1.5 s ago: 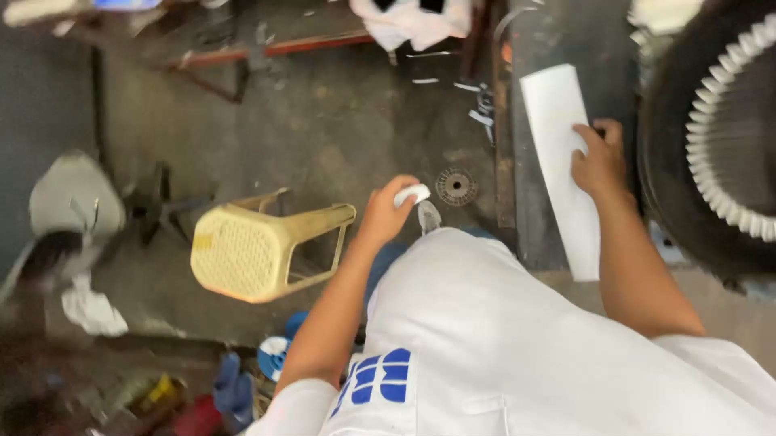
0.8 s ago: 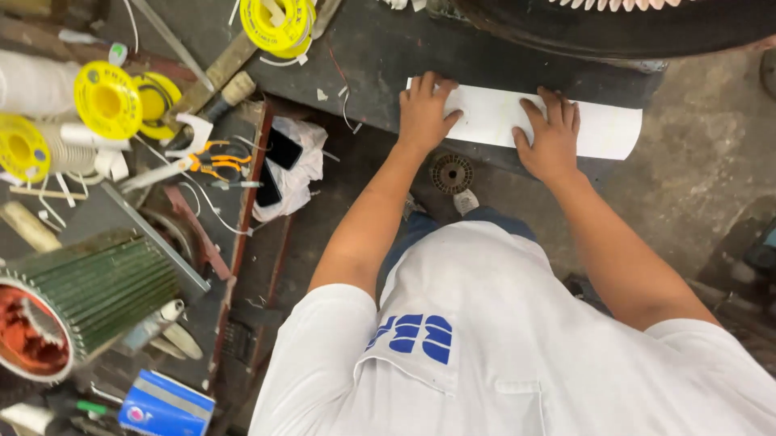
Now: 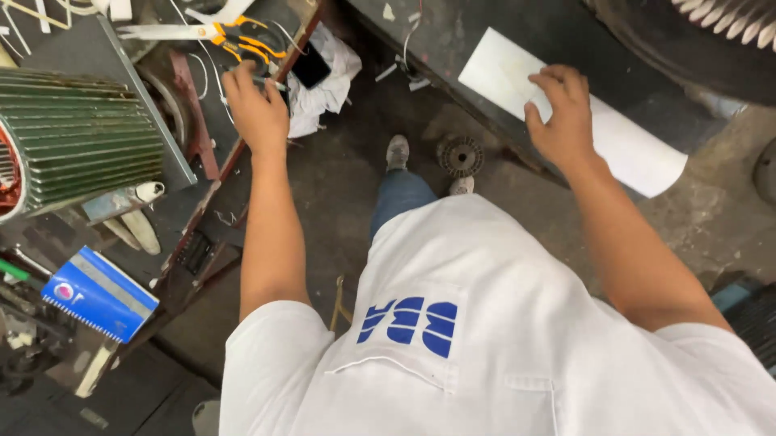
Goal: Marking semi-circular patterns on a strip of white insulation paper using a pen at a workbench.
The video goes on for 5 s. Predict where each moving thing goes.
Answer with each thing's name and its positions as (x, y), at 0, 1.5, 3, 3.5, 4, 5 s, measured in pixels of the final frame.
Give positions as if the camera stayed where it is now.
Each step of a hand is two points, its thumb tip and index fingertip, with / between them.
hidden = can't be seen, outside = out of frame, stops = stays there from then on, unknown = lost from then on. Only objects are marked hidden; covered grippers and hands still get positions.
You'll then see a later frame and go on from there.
orange and black scissors: (222, 34) (284, 1) outside outside stops
ballpoint pen: (274, 85) (274, 85) (215, 52) (265, 15) (491, 80) (497, 91)
cream plastic stool: (339, 305) (339, 305) (339, 305) (348, 311) (365, 323) (372, 258)
left hand: (267, 83)/(257, 66) (294, 5)/outside (263, 81)/(234, 61) (273, 31)/(275, 27) (377, 290)/(361, 290) (417, 243)/(417, 233)
right hand: (532, 103)/(532, 77) (506, 143)/(502, 130) (266, 6)/outside (277, 29)/outside (477, 88)/(477, 80) (500, 103)/(484, 96)

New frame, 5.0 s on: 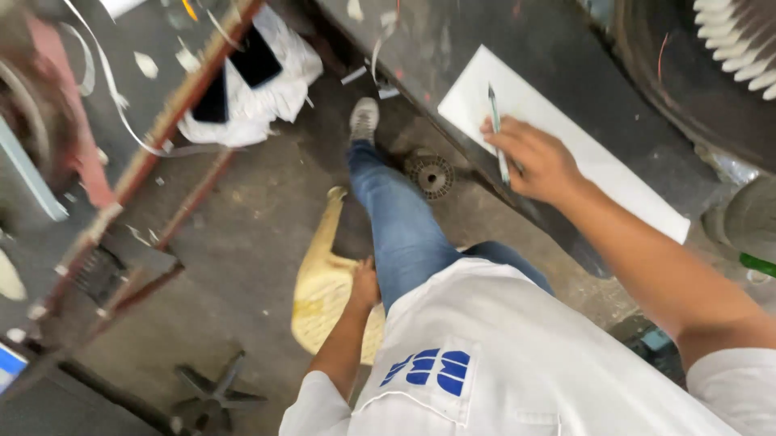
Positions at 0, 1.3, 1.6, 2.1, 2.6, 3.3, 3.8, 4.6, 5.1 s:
small semi-circular paper template: (490, 112) (490, 112) (490, 112) (464, 126) (464, 118) (467, 120) stops
ballpoint pen: (498, 133) (495, 138) (492, 133) (492, 127) (494, 118) (497, 122) stops
left hand: (383, 281)/(384, 268) (343, 204)/(344, 189) (391, 126)/(401, 116) (452, 166)/(461, 123) (454, 170)/(472, 130) (456, 163)/(472, 132) (457, 167)/(474, 134) (453, 170)/(475, 138) (459, 161)/(477, 138)
right hand: (500, 147)/(482, 137) (506, 154)/(484, 136) (502, 145)/(475, 131) (483, 137)/(478, 131) (481, 127)/(478, 115) (485, 129)/(482, 117) (488, 130)/(485, 123) stops

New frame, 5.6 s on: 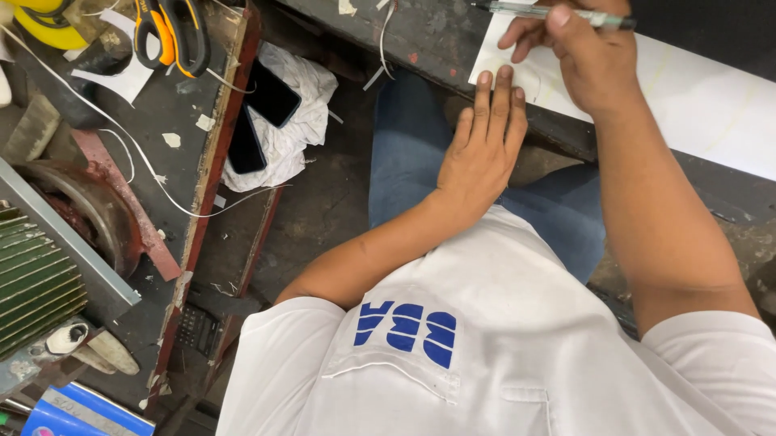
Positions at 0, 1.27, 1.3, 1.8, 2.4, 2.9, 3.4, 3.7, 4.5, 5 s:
small semi-circular paper template: (507, 79) (503, 76) (503, 76) (502, 77) (506, 76) (510, 75) (510, 75) (511, 74) (542, 99) (575, 102)
ballpoint pen: (555, 15) (518, 17) (517, 17) (515, 20) (533, 13) (568, 22) (601, 47) (608, 61) (713, 71) (649, 90)
left hand: (509, 129)/(518, 90) (490, 128)/(518, 89) (491, 128)/(518, 89) (495, 127)/(518, 89) (488, 122)/(516, 87) (473, 125)/(532, 86) (491, 120)/(533, 87) (481, 121)/(535, 86) (524, 144)/(565, 109) (555, 144)/(593, 113)
right hand: (551, 14)/(535, 6) (464, 20)/(505, 40) (462, 22)/(505, 41) (458, 22)/(508, 43) outside/(527, 35) (520, 2)/(556, 43) (547, 26)/(575, 61) (555, 40)/(584, 74) (684, 48)/(648, 42) (604, 84)/(600, 66)

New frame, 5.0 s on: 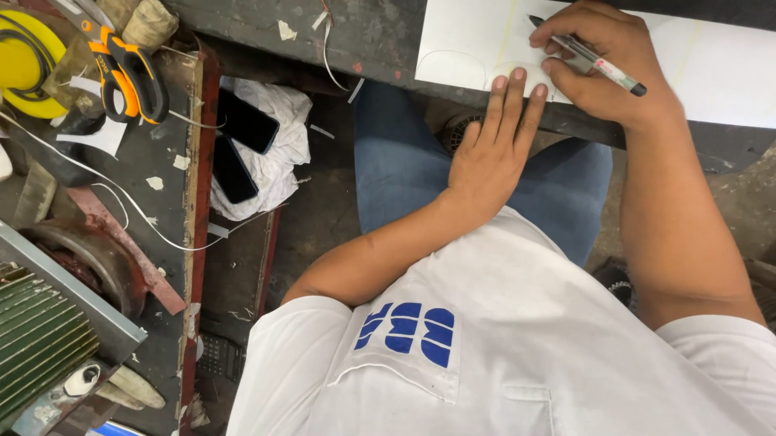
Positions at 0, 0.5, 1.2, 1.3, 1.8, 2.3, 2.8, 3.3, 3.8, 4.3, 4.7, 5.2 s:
white insulation paper strip: (606, 58) (606, 58) (606, 58) (606, 58) (606, 58) (606, 58) (606, 58) (606, 58) (606, 58) (606, 58) (606, 58) (564, 54)
small semi-circular paper template: (523, 80) (522, 79) (524, 78) (526, 79) (513, 83) (507, 84) (502, 86) (515, 77) (523, 78) (522, 79) (525, 81) (546, 82)
ballpoint pen: (589, 56) (588, 55) (590, 56) (591, 57) (542, 33) (531, 43) (535, 42) (568, 32) (620, 56) (627, 79) (698, 80) (618, 75)
left hand: (514, 125)/(542, 88) (508, 126)/(542, 90) (506, 124)/(545, 88) (509, 124)/(546, 89) (514, 127)/(540, 91) (510, 132)/(538, 96) (509, 131)/(540, 94) (505, 121)/(545, 85) (504, 117)/(547, 84) (505, 118)/(548, 85) (486, 119)/(548, 86) (517, 126)/(563, 90)
right hand: (545, 58)/(536, 41) (543, 59)/(535, 43) (547, 59)/(541, 40) (548, 59)/(539, 42) (506, 51)/(501, 56) (497, 73)/(492, 84) (496, 67)/(494, 82) (534, 50)/(523, 57) (568, 63)/(566, 73) (571, 85)/(571, 98) (643, 38)/(625, 41) (596, 66)/(575, 39)

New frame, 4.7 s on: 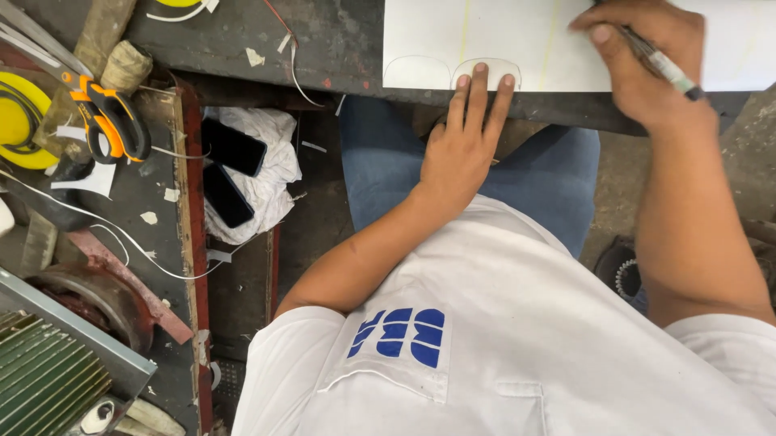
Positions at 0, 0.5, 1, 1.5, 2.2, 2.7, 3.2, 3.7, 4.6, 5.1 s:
white insulation paper strip: (576, 44) (523, 45) stops
small semi-circular paper template: (487, 76) (508, 74) (498, 76) (497, 75) (498, 76) (496, 76) (492, 76) (489, 76) (498, 75) (508, 75)
ballpoint pen: (651, 55) (573, 60) (568, 62) (569, 61) (572, 64) (546, 26) (511, 41) (534, 28) (599, 59) (598, 77)
left hand: (457, 117)/(509, 78) (487, 121)/(525, 80) (484, 124)/(517, 84) (488, 122)/(518, 85) (491, 119)/(519, 85) (487, 121)/(518, 84) (493, 126)/(514, 91) (486, 121)/(518, 84) (490, 113)/(522, 78) (505, 119)/(527, 80)
right hand: (590, 21)/(577, 25) (552, 54)/(526, 30) (522, 64)/(522, 36) (523, 63)/(524, 35) (525, 61)/(527, 33) (498, 44)/(496, 49) (474, 72)/(477, 79) (502, 50)/(499, 59) (552, 69)/(556, 81) (552, 87)/(565, 97)

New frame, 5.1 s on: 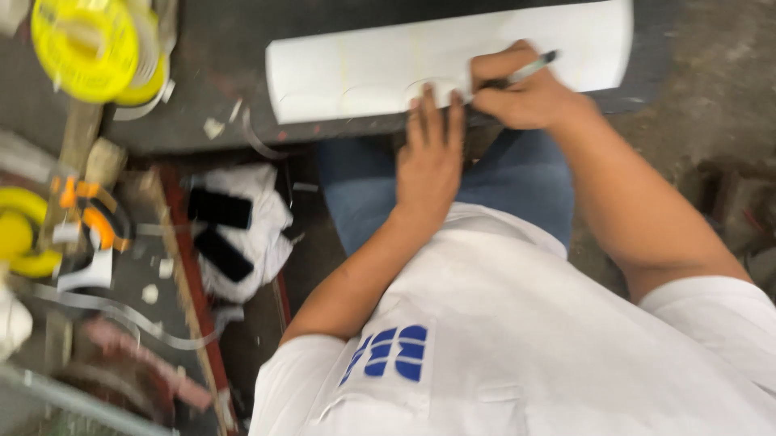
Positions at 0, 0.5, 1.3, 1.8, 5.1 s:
small semi-circular paper template: (436, 93) (449, 92) (572, 91) (490, 113) (517, 110)
ballpoint pen: (515, 76) (540, 89) (714, 185) (722, 166) (574, 122)
left hand: (445, 132)/(455, 94) (465, 159)/(476, 90) (558, 153)/(593, 92) (493, 169)/(507, 114) (524, 153)/(531, 119)
right hand: (478, 95)/(492, 101) (523, 62)/(509, 59) (712, 155)/(729, 134) (717, 135)/(716, 112) (553, 93)/(552, 93)

